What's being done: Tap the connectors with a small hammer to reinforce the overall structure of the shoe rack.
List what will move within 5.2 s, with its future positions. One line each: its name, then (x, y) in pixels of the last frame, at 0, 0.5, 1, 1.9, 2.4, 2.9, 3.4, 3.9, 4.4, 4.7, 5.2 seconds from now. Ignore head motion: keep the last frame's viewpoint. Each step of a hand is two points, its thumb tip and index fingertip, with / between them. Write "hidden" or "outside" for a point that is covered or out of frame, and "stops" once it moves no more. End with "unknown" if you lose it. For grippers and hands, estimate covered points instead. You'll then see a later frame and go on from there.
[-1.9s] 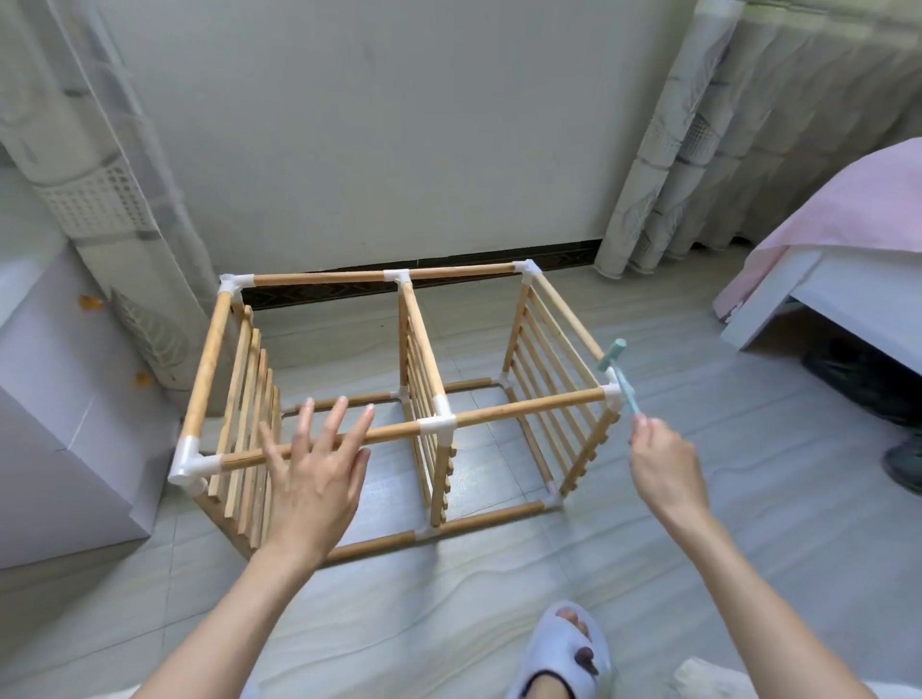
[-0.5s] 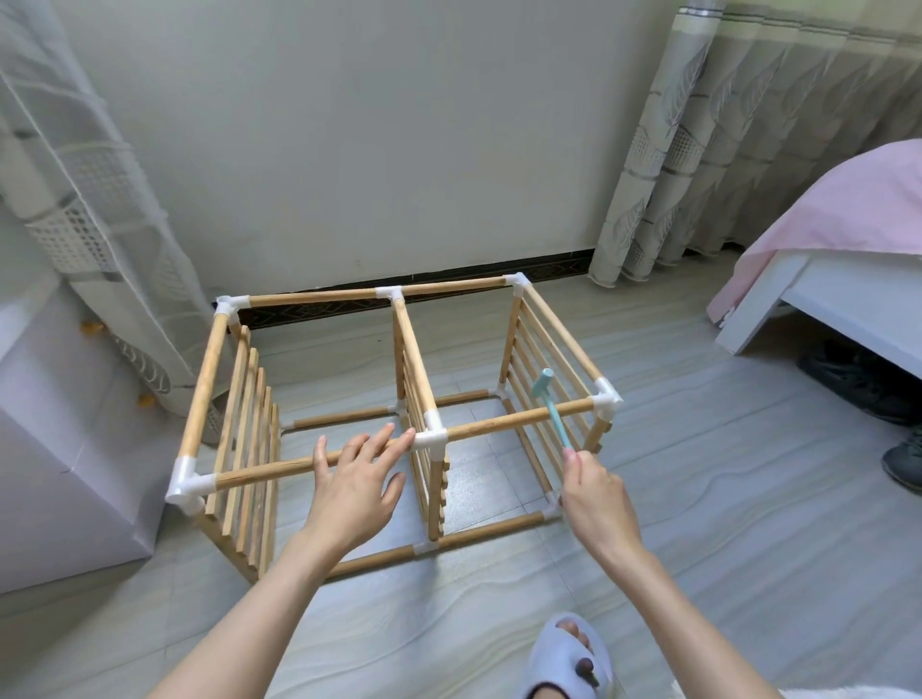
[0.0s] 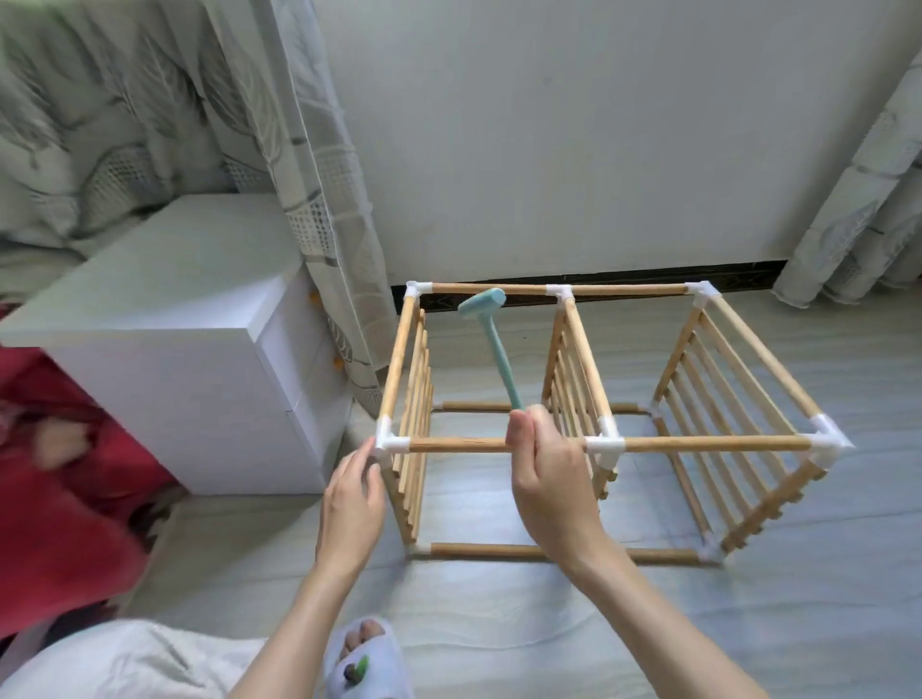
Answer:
wooden shoe rack with white connectors: (579, 424) (579, 424) (580, 424) (620, 422) (589, 392) (594, 393) (613, 402) stops
small teal hammer: (498, 350) (459, 438) (555, 385) (595, 420) (687, 384) (605, 415) (637, 453) (655, 441) (618, 492) (615, 491) (622, 422)
left hand: (370, 465)/(370, 433) (363, 466)/(373, 438) (388, 466)/(393, 446) (528, 466)/(511, 437) (660, 491)/(620, 474) (491, 458)/(458, 396) (537, 477)/(530, 429) stops
right hand: (507, 408)/(502, 446) (482, 460)/(489, 488) (557, 431)/(550, 460) (619, 464)/(610, 496) (713, 420)/(694, 448) (626, 460)/(616, 440) (653, 503)/(651, 538) (677, 503)/(673, 542) (648, 533)/(655, 568) (650, 526)/(649, 550) (640, 464)/(634, 495)

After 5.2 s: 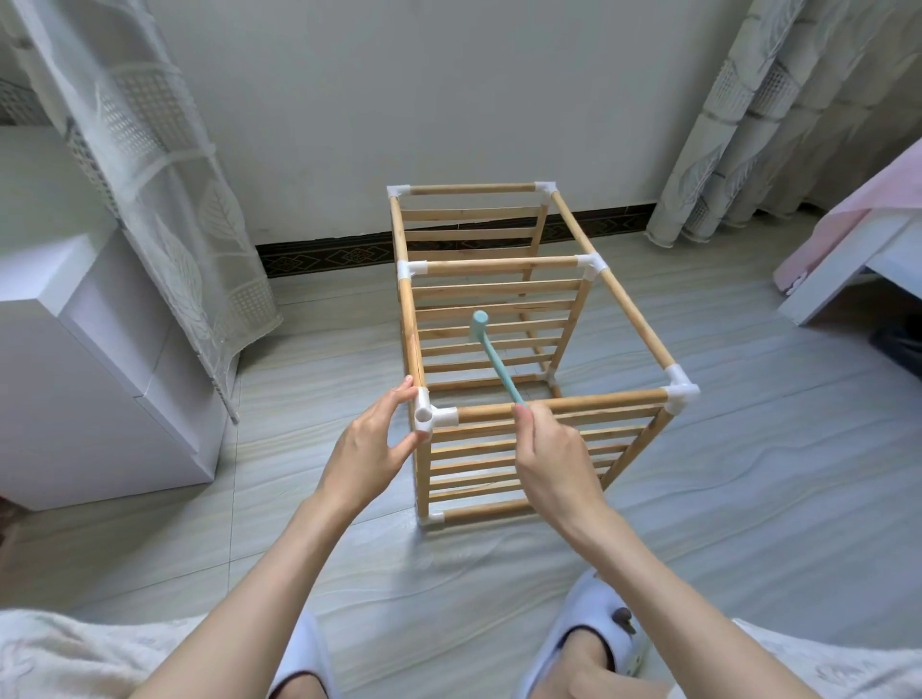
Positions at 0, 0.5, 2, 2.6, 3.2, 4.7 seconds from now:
wooden shoe rack with white connectors: (503, 346) (503, 344) (457, 362) (452, 356) (452, 356) (436, 355)
small teal hammer: (497, 362) (472, 327) (689, 349) (640, 362) (635, 359) (328, 326)
left hand: (428, 432)/(419, 386) (396, 410)/(412, 374) (501, 397)/(513, 364) (424, 416)/(431, 363) (434, 402)/(435, 347) (244, 407)/(243, 389)
right hand: (516, 399)/(512, 430) (483, 371)/(468, 398) (708, 384)/(693, 410) (654, 384)/(646, 409) (643, 382)/(625, 405) (351, 377)/(356, 410)

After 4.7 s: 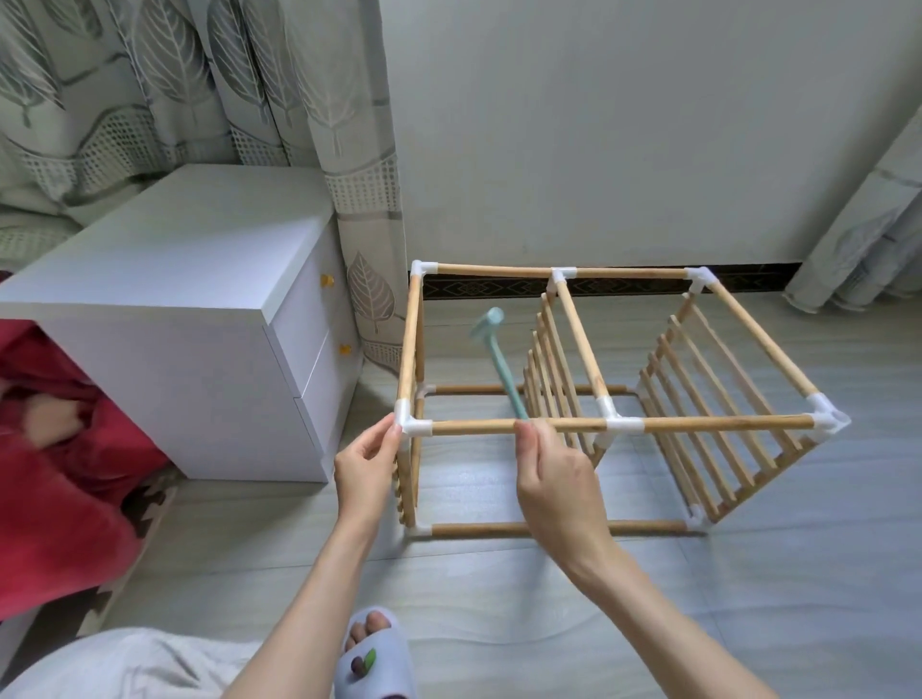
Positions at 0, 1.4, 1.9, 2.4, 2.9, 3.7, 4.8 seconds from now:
wooden shoe rack with white connectors: (573, 404) (585, 421) (575, 397) (572, 419) (574, 436) (574, 436) (566, 429)
small teal hammer: (503, 368) (656, 342) (585, 279) (559, 309) (503, 405) (484, 515) (649, 455)
left hand: (396, 426)/(395, 409) (388, 369)/(388, 379) (399, 354)/(392, 309) (400, 371)/(388, 340) (398, 457)/(381, 421) (392, 457)/(379, 421) (503, 480)/(521, 467)
right hand: (521, 420)/(517, 452) (623, 366)/(607, 371) (576, 302)/(576, 291) (557, 332)/(553, 348) (536, 449)/(532, 471) (502, 531)/(526, 547) (690, 489)/(678, 545)

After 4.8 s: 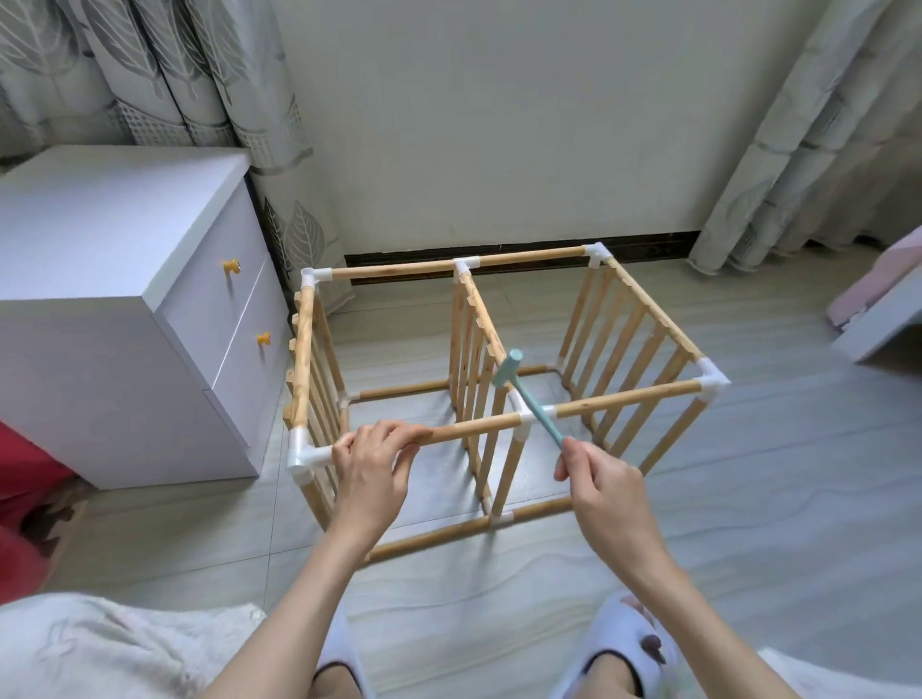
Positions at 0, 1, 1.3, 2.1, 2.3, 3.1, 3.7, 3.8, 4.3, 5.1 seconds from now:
wooden shoe rack with white connectors: (483, 395) (484, 391) (481, 391) (460, 377) (460, 377) (460, 377) (460, 377) (460, 369) (472, 354) (482, 356)
small teal hammer: (533, 404) (527, 404) (531, 417) (665, 409) (757, 344) (658, 424) (538, 457) (527, 460) (497, 452) (540, 394)
left hand: (414, 446)/(430, 431) (406, 435)/(421, 425) (397, 428)/(416, 421) (476, 421)/(490, 367) (478, 422)/(491, 367) (476, 429)/(493, 371) (464, 464)/(456, 444) (465, 463)/(466, 450) (474, 422)/(479, 430) (496, 347)/(486, 329)
right hand: (568, 429)/(559, 480) (560, 432)/(558, 475) (565, 440)/(572, 484) (684, 435)/(670, 471) (740, 395)/(712, 424) (662, 464)/(647, 489) (549, 481)/(531, 500) (538, 483)/(522, 498) (515, 476)/(501, 493) (552, 433)/(536, 453)

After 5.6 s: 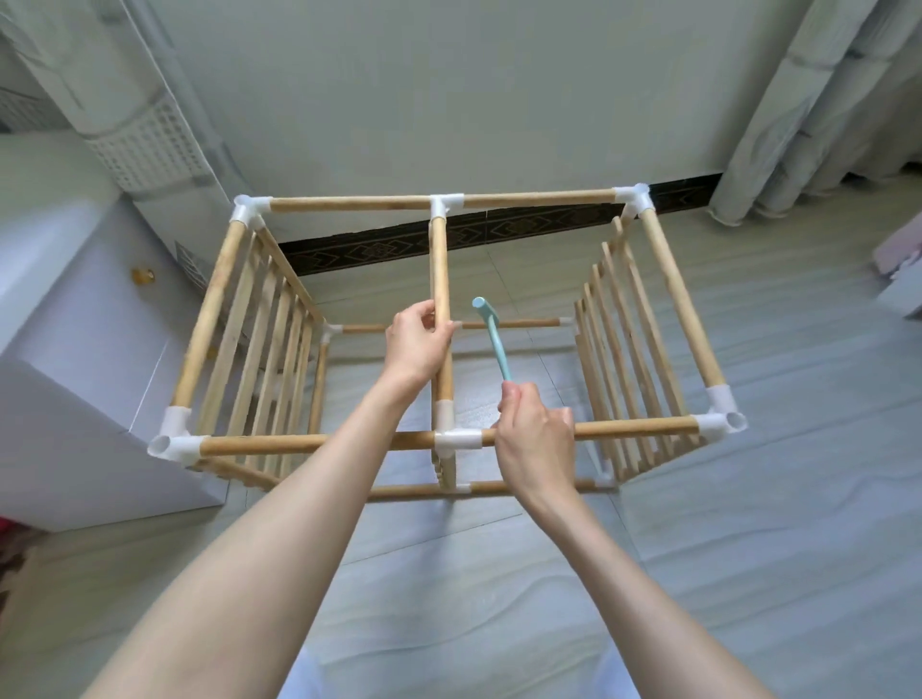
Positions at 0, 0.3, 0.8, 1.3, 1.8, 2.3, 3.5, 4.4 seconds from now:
wooden shoe rack with white connectors: (447, 360) (446, 377) (441, 395) (441, 395) (441, 395) (441, 395) (425, 401) (412, 405)
small teal hammer: (496, 340) (487, 332) (579, 327) (568, 414) (558, 416) (720, 441) (232, 380) (238, 367)
left hand: (452, 320)/(447, 306) (442, 348)/(436, 325) (330, 484)/(348, 429) (342, 478)/(352, 416) (338, 484)/(351, 419) (346, 477)/(347, 417) (151, 446)/(161, 409) (172, 462)/(176, 426)
right hand: (514, 376)/(502, 399) (507, 363)/(498, 391) (601, 378)/(596, 448) (569, 477)/(568, 527) (586, 460)/(589, 519) (740, 486)/(716, 535) (232, 450)/(249, 484) (262, 412)/(276, 461)

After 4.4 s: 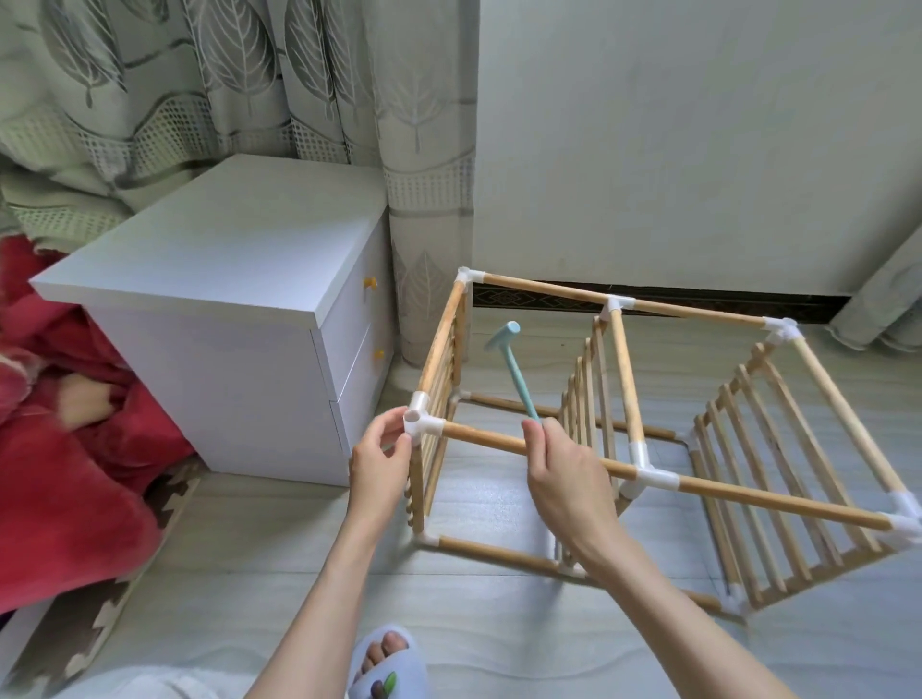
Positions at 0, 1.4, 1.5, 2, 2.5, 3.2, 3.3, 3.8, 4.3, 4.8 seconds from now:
wooden shoe rack with white connectors: (605, 440) (785, 371) (800, 379) (833, 371) (808, 376) (805, 365) (804, 366) (792, 372) (796, 379) (799, 377)
small teal hammer: (517, 373) outside outside outside (881, 172) (866, 160) (874, 161) (846, 180) outside outside
left hand: (404, 435)/(414, 407) (792, 243)/(839, 226) (797, 274)/(854, 259) (726, 285)/(770, 227) (769, 352)/(771, 302) (781, 326)/(727, 285) (771, 295)/(729, 289) (751, 280)/(743, 309) (755, 281)/(750, 354) (756, 286)/(744, 357)
right hand: (527, 413)/(531, 454) (916, 346)/(860, 362) outside/(865, 372) outside (915, 235)/(853, 267) (859, 219)/(817, 267) (871, 220)/(821, 266) (845, 238)/(810, 279) outside outside

